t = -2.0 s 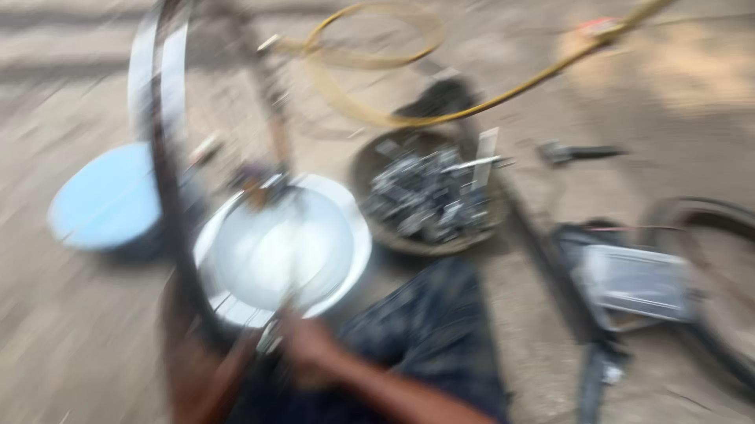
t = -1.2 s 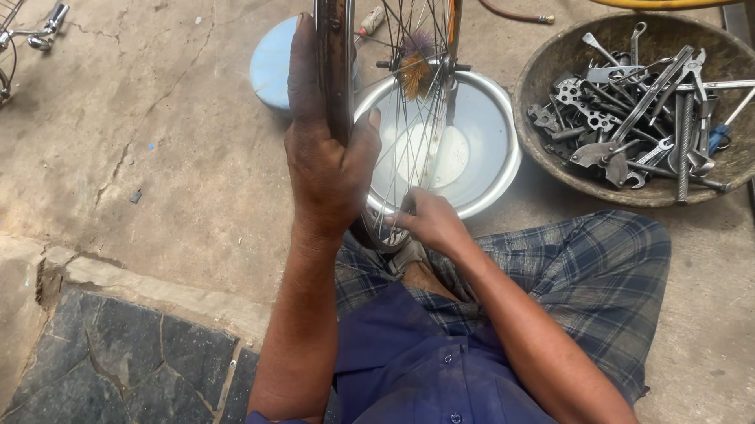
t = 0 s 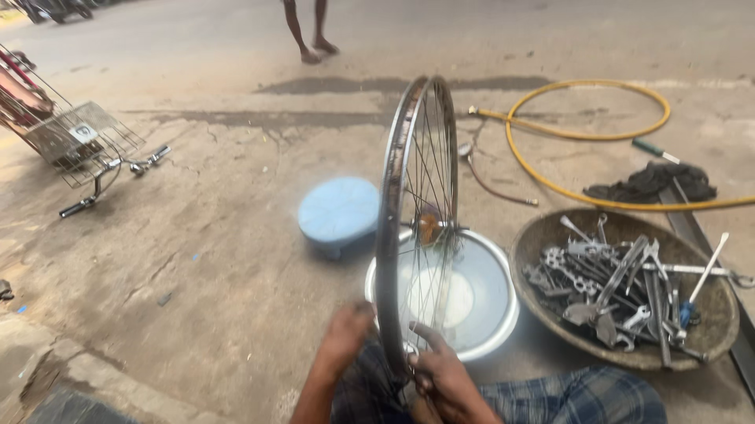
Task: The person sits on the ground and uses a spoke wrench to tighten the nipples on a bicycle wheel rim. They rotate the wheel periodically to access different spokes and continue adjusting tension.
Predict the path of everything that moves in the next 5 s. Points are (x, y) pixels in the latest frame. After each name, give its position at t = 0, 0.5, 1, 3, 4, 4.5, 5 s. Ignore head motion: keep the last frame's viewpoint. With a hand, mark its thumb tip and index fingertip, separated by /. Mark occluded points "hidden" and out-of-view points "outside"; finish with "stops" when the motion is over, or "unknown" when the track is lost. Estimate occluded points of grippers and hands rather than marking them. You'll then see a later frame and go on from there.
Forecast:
spoked bicycle wheel: (422, 226) (435, 227) (430, 237) (420, 243) (424, 234) (415, 233) (427, 235)
round metal spoke wrench: (410, 351) hidden hidden hidden (411, 354) (408, 364) (392, 356)
left hand: (375, 307)/(382, 306) (394, 334)/(412, 329) (412, 341)/(416, 343) (422, 350)/(419, 346) (400, 331)/(414, 341) (404, 351)/(404, 334) (357, 245)/(362, 242)
right hand: (413, 359)/(411, 332) (423, 350)/(426, 326) (416, 358)/(425, 330) (401, 359)/(397, 338) (425, 360)/(411, 350) (416, 363)/(404, 343) (394, 358)/(397, 365)

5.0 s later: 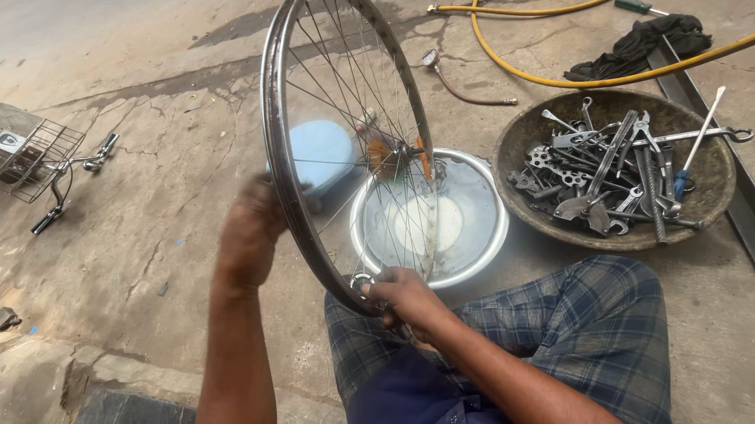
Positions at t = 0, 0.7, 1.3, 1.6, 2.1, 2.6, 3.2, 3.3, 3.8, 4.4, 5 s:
spoked bicycle wheel: (368, 155) (362, 154) (368, 167) (369, 164) (368, 171) (365, 168) (391, 152) (394, 154) (382, 153) (391, 159) (400, 155)
round metal spoke wrench: (362, 285) (390, 280) (388, 289) (389, 290) (386, 293) (389, 295) (389, 287) (388, 289) (377, 288) (387, 290) (377, 288)
left hand: (281, 183)/(297, 179) (316, 188)/(266, 147) (335, 202)/(286, 169) (334, 204)/(285, 168) (335, 211)/(286, 177) (337, 211)/(285, 175) (378, 281)/(384, 278) (376, 283)/(387, 274) (368, 286)/(387, 271) (386, 277)/(383, 276) (366, 274)/(378, 271)
right hand: (363, 286)/(371, 291) (390, 277)/(383, 270) (384, 294)/(391, 289) (384, 298)/(392, 291) (392, 293)/(379, 286) (397, 296)/(388, 285) (395, 292)/(392, 264) (391, 295)/(387, 268) (391, 295)/(386, 267) (377, 299)/(382, 276) (374, 288)/(370, 270)

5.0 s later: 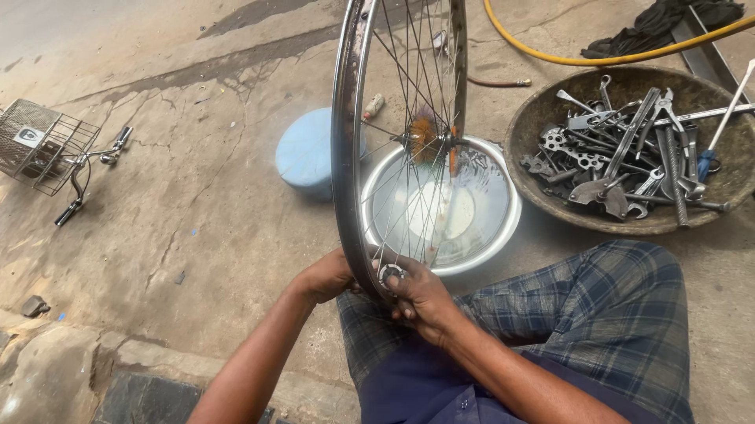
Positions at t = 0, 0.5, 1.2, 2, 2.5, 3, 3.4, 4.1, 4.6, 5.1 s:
spoked bicycle wheel: (410, 141) (388, 144) (383, 147) (380, 146) (398, 145) (400, 147) (396, 149) (381, 140) (380, 143) (378, 145)
round metal spoke wrench: (392, 277) (392, 273) (379, 281) (375, 276) (380, 279) (378, 282) (375, 274) (387, 277) (413, 267) (399, 273)
left hand: (380, 262)/(391, 260) (388, 276)/(385, 268) (379, 278)/(389, 268) (337, 188)/(311, 151) (358, 205)/(332, 166) (364, 215)/(338, 174) (371, 224)/(345, 181) (360, 225)/(338, 177) (367, 223)/(345, 181) (362, 227)/(339, 181)
right hand: (388, 276)/(384, 259) (384, 282)/(385, 256) (382, 288)/(374, 260) (384, 283)/(366, 272) (383, 278)/(374, 263) (381, 284)/(372, 278) (370, 279)/(367, 275) (390, 269)/(381, 267) (419, 268)/(408, 256) (399, 278)/(407, 273)

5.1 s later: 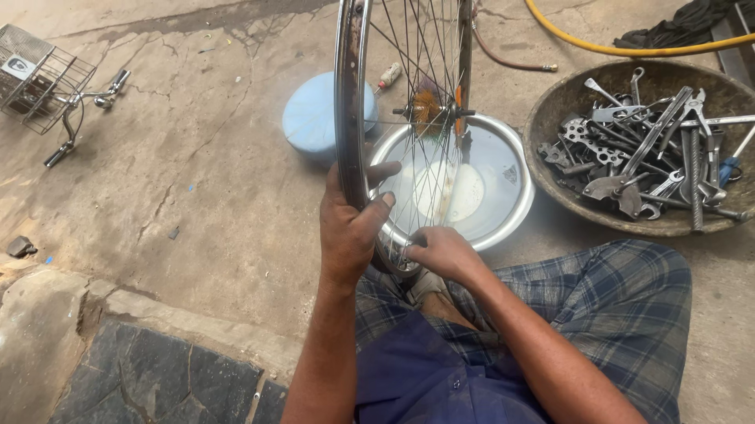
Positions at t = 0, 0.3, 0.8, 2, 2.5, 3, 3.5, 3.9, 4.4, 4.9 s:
spoked bicycle wheel: (415, 113) (418, 108) (422, 104) (435, 99) (440, 97) (445, 94) (416, 98) (423, 106) (416, 115) (425, 102)
round metal spoke wrench: (408, 250) (405, 255) (409, 249) (422, 238) (413, 234) (404, 229) (414, 247) (406, 241) (414, 238) (406, 248)
left hand: (387, 201)/(367, 147) (388, 202)/(368, 149) (372, 200)/(363, 160) (402, 221)/(422, 220) unknown
right hand: (409, 255)/(416, 251) (404, 257)/(409, 254) (410, 250)/(404, 243) (411, 249)/(417, 221) unknown

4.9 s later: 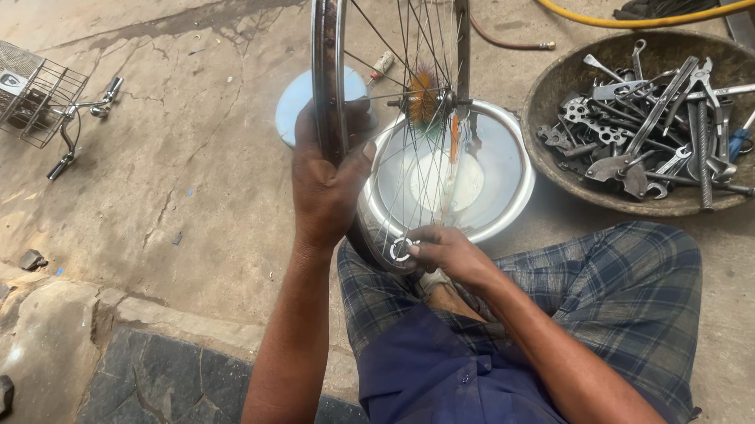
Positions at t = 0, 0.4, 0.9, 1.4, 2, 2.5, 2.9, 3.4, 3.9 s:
left hand: (372, 145)/(339, 95) (372, 148)/(340, 100) (379, 152)/(342, 97) (376, 201)/(387, 204) (397, 246)/(408, 229) (382, 231)/(409, 224) (398, 250)/(405, 220) (332, 195)/(324, 158) (372, 177)/(317, 108)
right hand: (409, 247)/(406, 245) (396, 250)/(404, 251) (404, 254)/(393, 242) (404, 252)/(405, 221) (392, 255)/(404, 232) (396, 249)/(395, 236) (403, 253)/(403, 233) (399, 243)/(393, 242) (412, 247)/(401, 246)

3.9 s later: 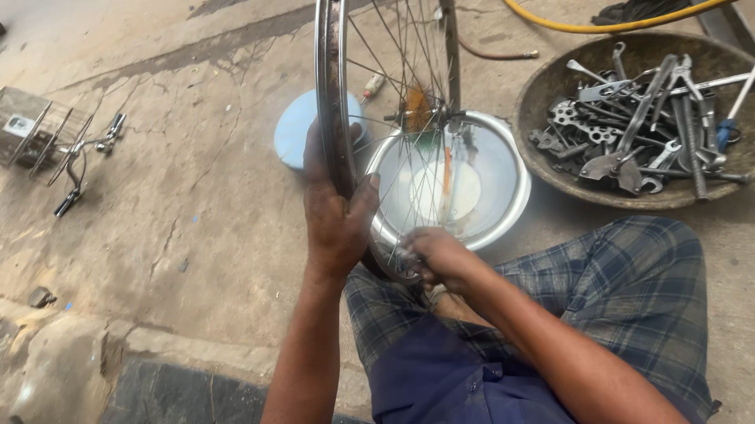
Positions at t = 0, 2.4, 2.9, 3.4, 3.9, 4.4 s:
spoked bicycle wheel: (401, 118) (402, 108) (414, 118) (374, 128) (392, 124) (390, 121)
left hand: (370, 183)/(316, 122) (415, 248)/(420, 237) (383, 232)/(383, 234) (358, 154)/(297, 101) (364, 155)/(311, 108) (362, 154)/(313, 109)
right hand: (413, 252)/(402, 253) (404, 252)/(415, 225) (397, 262)/(402, 249) (414, 245)/(415, 240) (398, 259)/(412, 250) (404, 263)/(403, 248)

